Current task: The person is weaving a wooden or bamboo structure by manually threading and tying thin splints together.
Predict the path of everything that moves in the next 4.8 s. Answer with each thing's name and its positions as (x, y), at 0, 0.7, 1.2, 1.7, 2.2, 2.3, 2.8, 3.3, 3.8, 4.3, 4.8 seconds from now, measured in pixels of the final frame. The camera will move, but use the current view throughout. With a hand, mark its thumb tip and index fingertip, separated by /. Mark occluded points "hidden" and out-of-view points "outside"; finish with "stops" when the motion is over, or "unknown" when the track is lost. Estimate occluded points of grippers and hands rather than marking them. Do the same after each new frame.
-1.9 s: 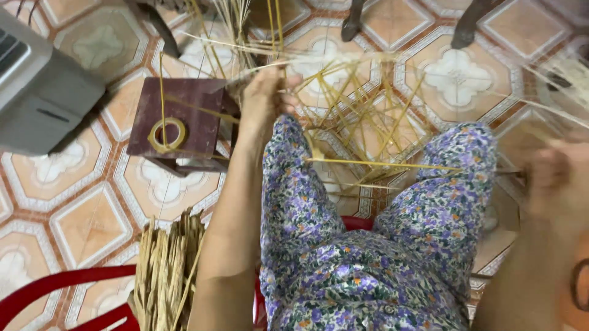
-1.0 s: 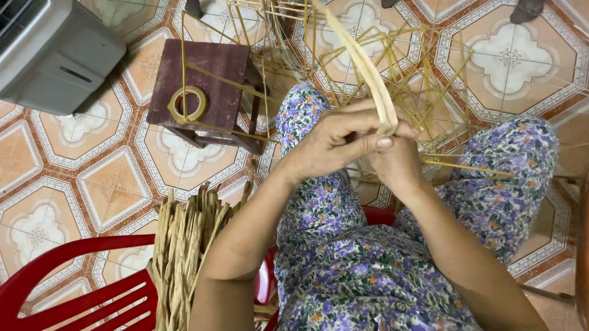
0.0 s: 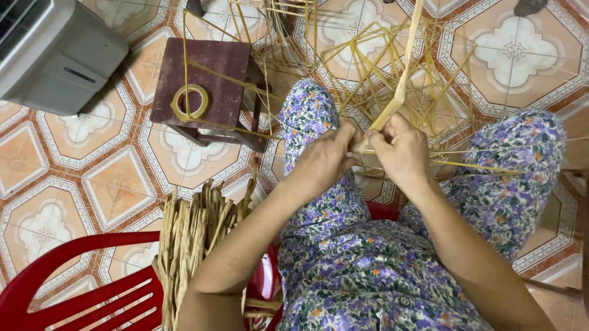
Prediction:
flat tan fibre strip: (401, 90) (374, 167) (418, 70) (373, 164) (386, 165) (400, 172) (437, 83) (384, 163) (446, 188) (385, 118) (400, 91)
thin pale splint: (451, 152) (448, 154) (423, 150) (479, 152) (420, 91) (393, 82) (366, 109) (357, 97) hidden hidden hidden
yellow rectangular rod frame: (368, 153) (373, 152) (377, 149) (385, 150) (388, 149) (383, 147) (390, 152) (388, 152) (383, 158) (382, 153) (378, 156)
left hand: (353, 159)/(352, 141) (358, 153)/(370, 143) (370, 140)/(363, 146) (386, 138)/(376, 144) (398, 109)/(398, 120) (378, 104)/(380, 113) (384, 147)/(372, 137) (362, 136)/(362, 123) (362, 165)/(385, 153) (369, 140)/(359, 152) (365, 143)/(366, 145)
right hand: (375, 134)/(376, 131) (380, 176)/(377, 178) (506, 129)/(452, 141) (374, 172)/(367, 173) (398, 178)/(388, 185) (412, 181)/(400, 189) (522, 114)/(473, 110) (387, 174)/(382, 173) (428, 152)/(402, 146) outside outside

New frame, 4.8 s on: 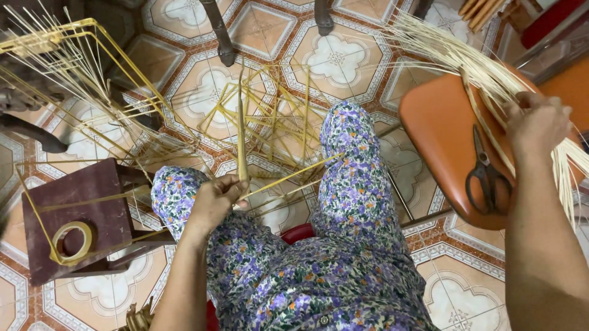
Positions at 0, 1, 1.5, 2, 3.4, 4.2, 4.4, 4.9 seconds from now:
flat tan fibre strip: (241, 133) (233, 133) (230, 133) (166, 211) stops
thin pale splint: hidden hidden outside (377, 102) (227, 147) (221, 163) (234, 162) (265, 146)
yellow rectangular rod frame: (258, 191) (261, 184) (256, 185) (243, 187) stops
left hand: (245, 185)/(249, 185) (250, 182)/(251, 183) (247, 177)/(239, 167) (300, 135)/(357, 124) (216, 150)/(247, 136) (139, 144)/(162, 126) (121, 140)/(145, 114) (153, 126)/(178, 110)

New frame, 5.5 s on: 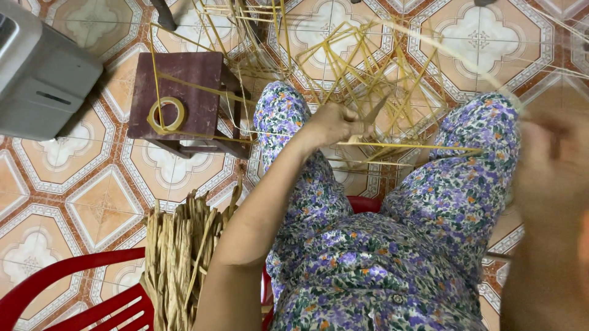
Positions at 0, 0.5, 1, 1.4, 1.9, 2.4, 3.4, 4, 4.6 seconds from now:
flat tan fibre strip: (374, 112) (346, 77) (407, 66) (382, 86) (373, 160) (406, 168) (385, 164) (466, 165) (387, 157)
thin pale splint: (451, 55) (391, 138) (448, 147) (474, 150) (465, 142) (474, 137) (484, 140) (357, 94) (389, 69)
yellow rectangular rod frame: (354, 143) (369, 146) (369, 146) (435, 152) (381, 150) (388, 145) (387, 151) (398, 149) (391, 150)
left hand: (370, 135)/(351, 140) (371, 137)/(382, 126) (392, 109)/(404, 91) (343, 151)/(353, 135) (361, 152)/(359, 151) (366, 169)/(373, 143) (385, 144)/(377, 145) (383, 151)/(371, 138) (375, 158)/(369, 152)
right hand: (498, 119)/(500, 125) (389, 114)/(388, 112) (370, 150)/(370, 150) (368, 135)/(366, 132) (380, 167)/(380, 156) (399, 156)/(384, 161) (381, 174)/(380, 174) (435, 137)/(412, 137) (385, 180)/(386, 162)

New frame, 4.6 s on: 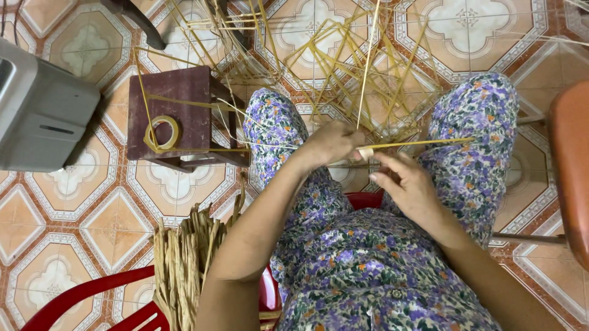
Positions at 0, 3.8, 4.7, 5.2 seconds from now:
flat tan fibre strip: (366, 154) (383, 88) (408, 82) (371, 145)
thin pale splint: hidden hidden (494, 128) (473, 152)
left hand: (363, 154)/(358, 148) (362, 133)/(355, 128) (367, 127)/(360, 129) (365, 147)/(359, 144)

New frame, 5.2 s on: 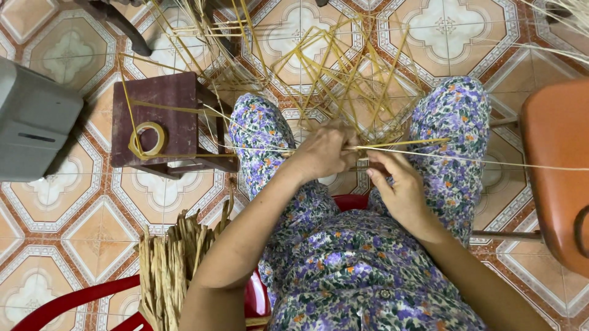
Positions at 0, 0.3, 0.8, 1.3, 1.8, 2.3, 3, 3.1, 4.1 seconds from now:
flat tan fibre strip: (361, 154) (363, 173) (398, 166) (401, 140) (366, 163) (409, 160) (381, 150) (387, 156) (379, 151)
thin pale splint: (460, 160) (459, 154) (463, 152) (464, 129) (468, 136) (474, 133) (478, 132) (483, 131) (487, 132)
yellow rectangular rod frame: (368, 146) (367, 145) (368, 145) (363, 142) (372, 145) (379, 144) (380, 143) (384, 143) (388, 142)
left hand: (355, 156)/(349, 152) (352, 154)/(354, 152) (362, 145)/(354, 144) (355, 149)/(356, 137) (361, 154)/(357, 150) (365, 160)/(373, 144) (374, 140)/(369, 146) (368, 151)/(377, 141) (381, 134)/(379, 136)
right hand: (369, 171)/(370, 155) (364, 171)/(362, 166) (394, 131)/(384, 132) (385, 120)/(371, 120) (372, 176)/(369, 162) (407, 154)/(398, 161) (385, 159)/(387, 151) (397, 166)/(392, 167) (384, 156)/(379, 153)

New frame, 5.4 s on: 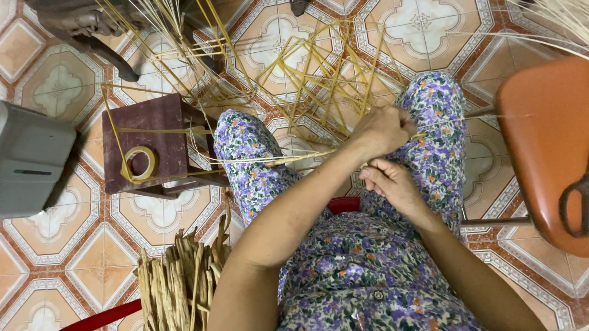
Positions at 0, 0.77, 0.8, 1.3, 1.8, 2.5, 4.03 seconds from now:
flat tan fibre strip: (364, 167) (394, 138) (385, 140) (379, 119) (377, 151) (374, 134) (393, 123)
thin pale splint: (451, 120) (357, 153) (357, 153) (391, 96) (354, 92) (375, 90) (360, 47)
yellow rectangular rod frame: (322, 154) (276, 162) (276, 162) (300, 158) (301, 157) (367, 149) (377, 144)
left hand: (408, 129)/(407, 130) (374, 166)/(372, 128) (373, 168)/(373, 126) (368, 137)/(357, 138) (353, 126)/(356, 133) (363, 147)/(360, 147) (365, 151)/(360, 147)
right hand: (366, 171)/(362, 179) (402, 130)/(383, 126) (401, 129)/(383, 126) (411, 145)/(388, 143) (387, 154)/(382, 160) (431, 124)/(416, 120) outside

